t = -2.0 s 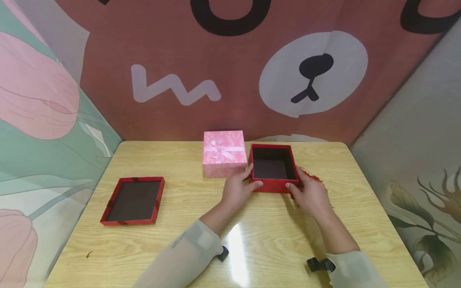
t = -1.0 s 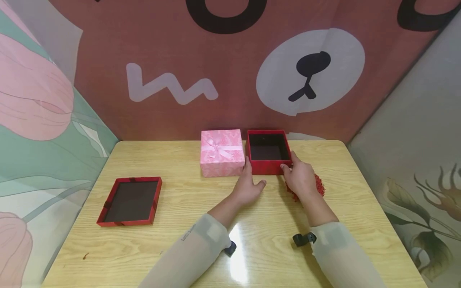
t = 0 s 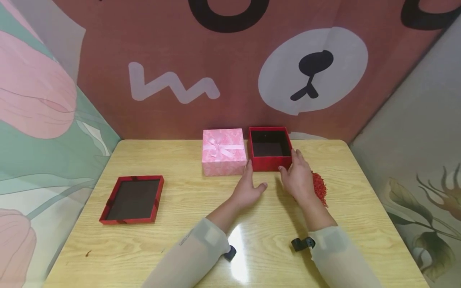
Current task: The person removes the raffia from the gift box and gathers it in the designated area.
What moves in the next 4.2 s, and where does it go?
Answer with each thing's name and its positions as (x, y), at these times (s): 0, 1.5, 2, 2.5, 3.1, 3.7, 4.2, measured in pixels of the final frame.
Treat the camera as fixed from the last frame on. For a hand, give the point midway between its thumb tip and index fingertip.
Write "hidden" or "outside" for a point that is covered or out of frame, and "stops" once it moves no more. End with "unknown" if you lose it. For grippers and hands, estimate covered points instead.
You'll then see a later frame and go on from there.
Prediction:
left hand: (260, 171) (212, 176) (203, 168) (207, 164) (208, 160) (209, 160) (209, 164)
right hand: (289, 157) (258, 170) (253, 168) (247, 166) (244, 162) (242, 159) (243, 164)

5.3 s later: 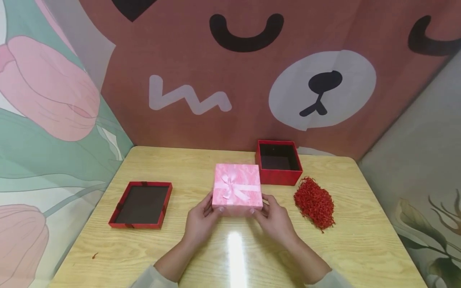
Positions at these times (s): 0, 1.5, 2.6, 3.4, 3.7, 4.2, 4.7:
pink box lid with ribbon: (237, 186) (253, 217) (255, 216) (255, 208) (250, 202) (238, 194) (225, 189)
pink gift box base: (237, 212) (254, 247) (252, 222) stops
left hand: (220, 199) (235, 236) (236, 232) (233, 227) (227, 221) (216, 213) (207, 208)
right hand: (257, 203) (275, 238) (276, 237) (280, 229) (274, 222) (264, 210) (255, 203)

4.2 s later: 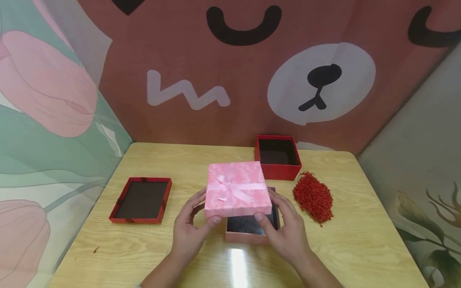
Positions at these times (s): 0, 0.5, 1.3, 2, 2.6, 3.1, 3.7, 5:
pink box lid with ribbon: (237, 189) (224, 184) (208, 179) (193, 184) (190, 189) (179, 192) (163, 202) (192, 201)
left hand: (215, 207) (206, 203) (192, 197) (179, 195) (176, 198) (164, 203) (146, 213) (179, 216)
right hand: (262, 204) (253, 198) (231, 192) (217, 193) (210, 197) (199, 203) (186, 212) (210, 214)

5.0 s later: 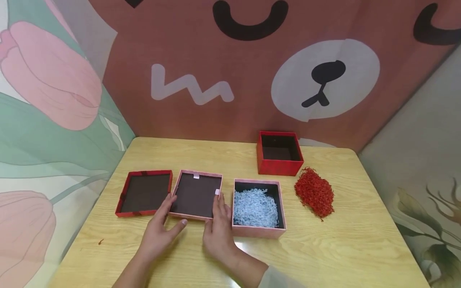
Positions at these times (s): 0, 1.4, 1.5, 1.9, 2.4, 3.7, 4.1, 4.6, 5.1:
pink box lid with ribbon: (196, 195) (184, 193) stops
red box lid: (145, 193) (139, 188) (138, 187) stops
left hand: (183, 210) (170, 202) (168, 201) (165, 199) (168, 198) (221, 208) (235, 211) (240, 210) (240, 210)
right hand: (214, 208) (202, 206) (201, 206) (200, 208) (203, 205) (235, 198) (248, 197) (251, 199) (243, 202)

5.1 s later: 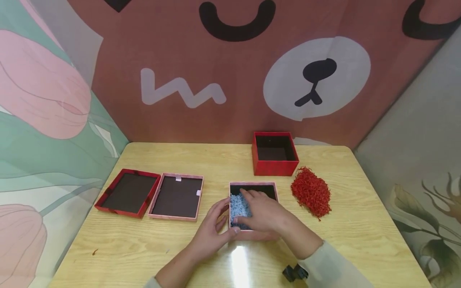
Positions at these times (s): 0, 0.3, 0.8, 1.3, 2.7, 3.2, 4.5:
light blue raffia bunch: (240, 210) (239, 210) (240, 212) (240, 215) (255, 210) (263, 204) (295, 206)
right hand: (239, 205) (238, 210) (236, 215) (236, 221) (244, 212) (252, 206) (285, 194)

